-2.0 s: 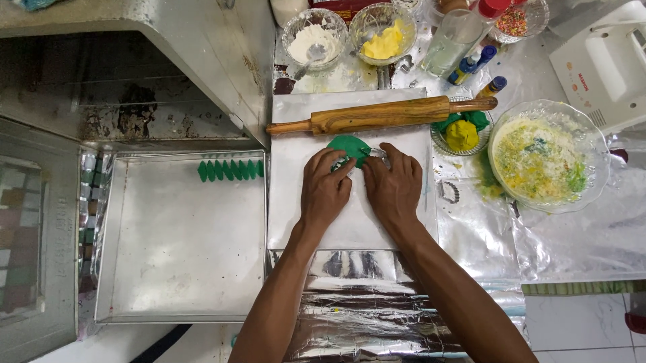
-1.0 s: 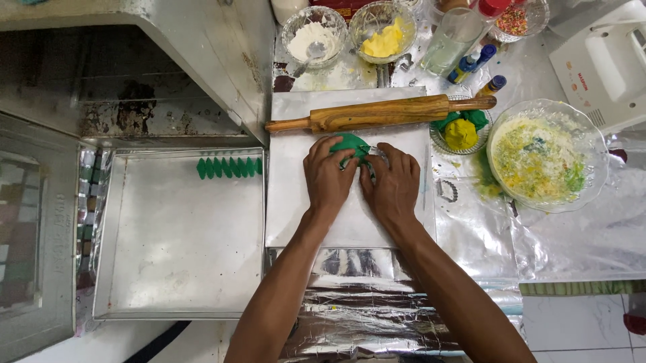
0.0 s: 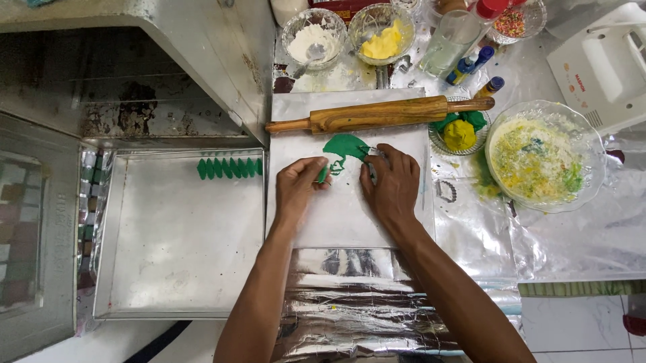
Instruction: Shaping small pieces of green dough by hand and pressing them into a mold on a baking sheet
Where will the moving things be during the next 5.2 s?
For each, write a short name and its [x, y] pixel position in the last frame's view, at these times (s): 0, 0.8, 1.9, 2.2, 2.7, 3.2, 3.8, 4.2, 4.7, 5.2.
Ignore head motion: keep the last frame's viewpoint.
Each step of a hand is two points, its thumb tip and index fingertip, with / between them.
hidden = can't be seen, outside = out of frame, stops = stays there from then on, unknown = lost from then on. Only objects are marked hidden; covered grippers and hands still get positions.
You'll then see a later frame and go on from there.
small metal leaf cutter: [370, 159] [370, 159] [371, 159] [370, 159] [369, 158] [370, 159] [370, 159] [372, 156] [377, 146] [376, 142]
green dough leaf: [323, 174] [190, 169] stops
left hand: [321, 163]/[327, 163] [185, 168]/[185, 163] [186, 172]/[188, 164] [184, 171]/[183, 162] [182, 172]/[190, 161] [188, 177]/[190, 162] [190, 191]/[197, 185] [248, 174]/[252, 163] [333, 164]/[333, 150] [334, 173]/[345, 165]
right hand: [366, 167]/[369, 159] [364, 169]/[368, 160] [365, 168]/[368, 160] [365, 168]/[368, 160] [365, 168]/[368, 159] [365, 168]/[368, 160] [366, 168]/[369, 160] [366, 168]/[369, 157] [370, 166]/[377, 147] [371, 165]/[384, 143]

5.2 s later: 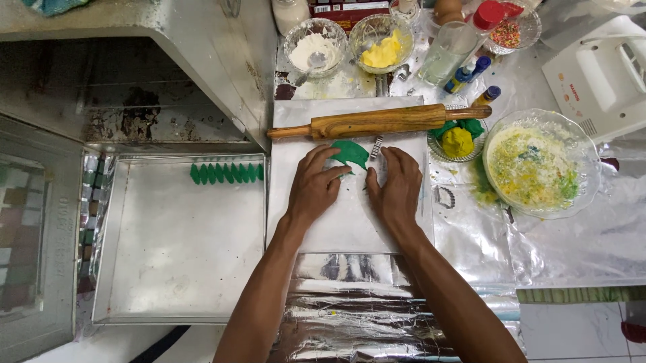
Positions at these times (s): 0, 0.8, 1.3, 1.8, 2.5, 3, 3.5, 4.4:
small metal leaf cutter: [376, 149] [365, 146] [349, 158] [347, 155] stops
left hand: [334, 179]/[345, 171] [326, 169]/[335, 155] [324, 166]/[332, 156] [313, 163]/[319, 151] [314, 163]/[321, 150] [314, 165]/[323, 149] [316, 162]/[324, 153] [331, 168]/[336, 151]
right hand: [371, 172]/[384, 150] [365, 156]/[373, 150] [355, 158]/[354, 151] [349, 160]/[345, 148] [343, 161]/[345, 147] stops

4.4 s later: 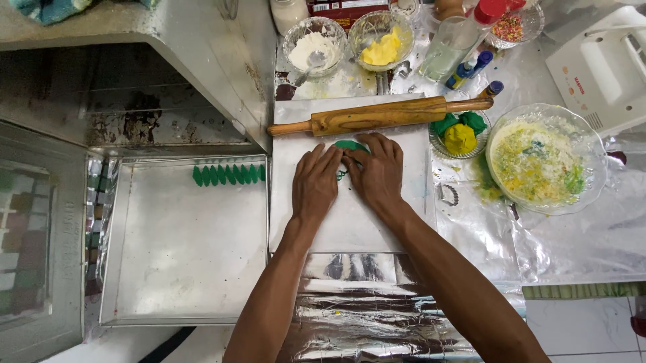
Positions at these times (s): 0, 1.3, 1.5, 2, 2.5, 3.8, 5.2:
left hand: [333, 168]/[338, 150] [326, 174]/[331, 151] [326, 174]/[332, 151] [328, 175]/[328, 149] [325, 175]/[324, 145] [323, 152]/[319, 149] [333, 156]/[330, 137]
right hand: [346, 159]/[349, 151] [349, 158]/[351, 150] [349, 159]/[350, 148] [349, 160]/[350, 149] [348, 161]/[350, 149] [356, 154]/[363, 147] [348, 158]/[345, 147]

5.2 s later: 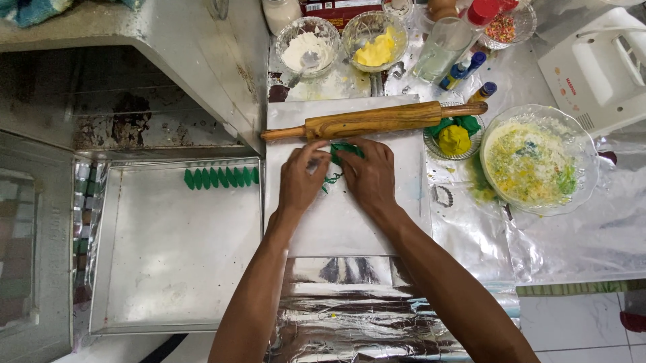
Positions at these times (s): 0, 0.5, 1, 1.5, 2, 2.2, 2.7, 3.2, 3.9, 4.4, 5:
small metal leaf cutter: [340, 154] [345, 157] [347, 157] [347, 158] [348, 157] [347, 164] [347, 168] stops
green dough leaf: hidden hidden hidden [335, 157] [336, 156] [333, 151] [326, 152] [300, 159] [178, 176] stops
left hand: [327, 160]/[324, 141] [324, 158]/[324, 153] [325, 162]/[323, 153] [325, 154]/[323, 148] [331, 157]/[325, 144] [323, 150]/[323, 141] [327, 157]/[319, 135] [304, 164]/[301, 150] [172, 177]/[173, 168] [171, 185]/[173, 173] [169, 183]/[173, 173]
right hand: [342, 162]/[339, 151] [347, 161]/[345, 149] [348, 162]/[346, 150] [349, 161]/[347, 149] [349, 158]/[349, 148] [343, 163]/[343, 155] [337, 165]/[339, 160] [341, 159]/[343, 159] stops

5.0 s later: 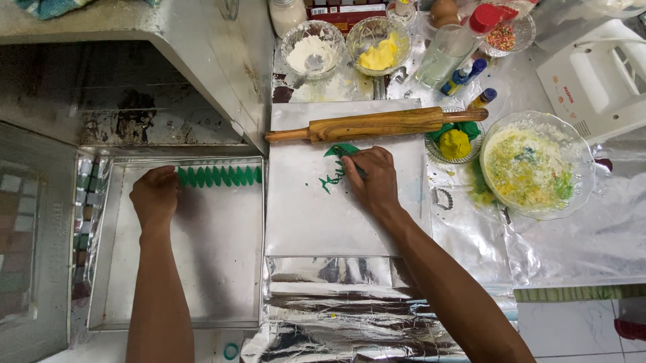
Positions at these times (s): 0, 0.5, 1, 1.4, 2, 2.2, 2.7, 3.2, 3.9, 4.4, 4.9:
small metal leaf cutter: [353, 169] [353, 169] [354, 169] [354, 169] [357, 169] [359, 163] [357, 158] stops
left hand: [172, 180]/[175, 171] [174, 177]/[183, 167] [178, 180]/[191, 168] [183, 186]/[191, 180] [208, 192]/[218, 187] [259, 192]/[266, 182] [323, 168]/[329, 156] [327, 167]/[329, 151] [327, 167]/[330, 143] stops
right hand: [344, 161]/[348, 164] [344, 161]/[348, 164] [344, 161]/[348, 164] [344, 161]/[349, 166] [347, 160]/[348, 160] [353, 159]/[352, 152] stops

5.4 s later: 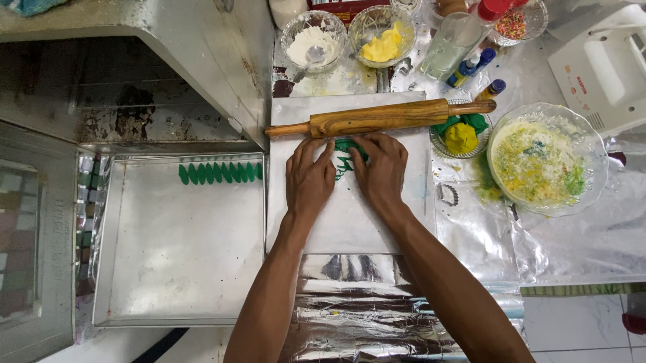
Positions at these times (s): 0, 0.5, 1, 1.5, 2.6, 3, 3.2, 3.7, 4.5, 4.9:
left hand: [329, 164]/[331, 141] [329, 164]/[331, 143] [329, 165]/[332, 142] [342, 165]/[340, 137] [349, 167]/[341, 141] [353, 169]/[341, 139] [349, 168]/[339, 142] [351, 171]/[340, 139] [332, 153]/[326, 147] [330, 146]/[326, 142]

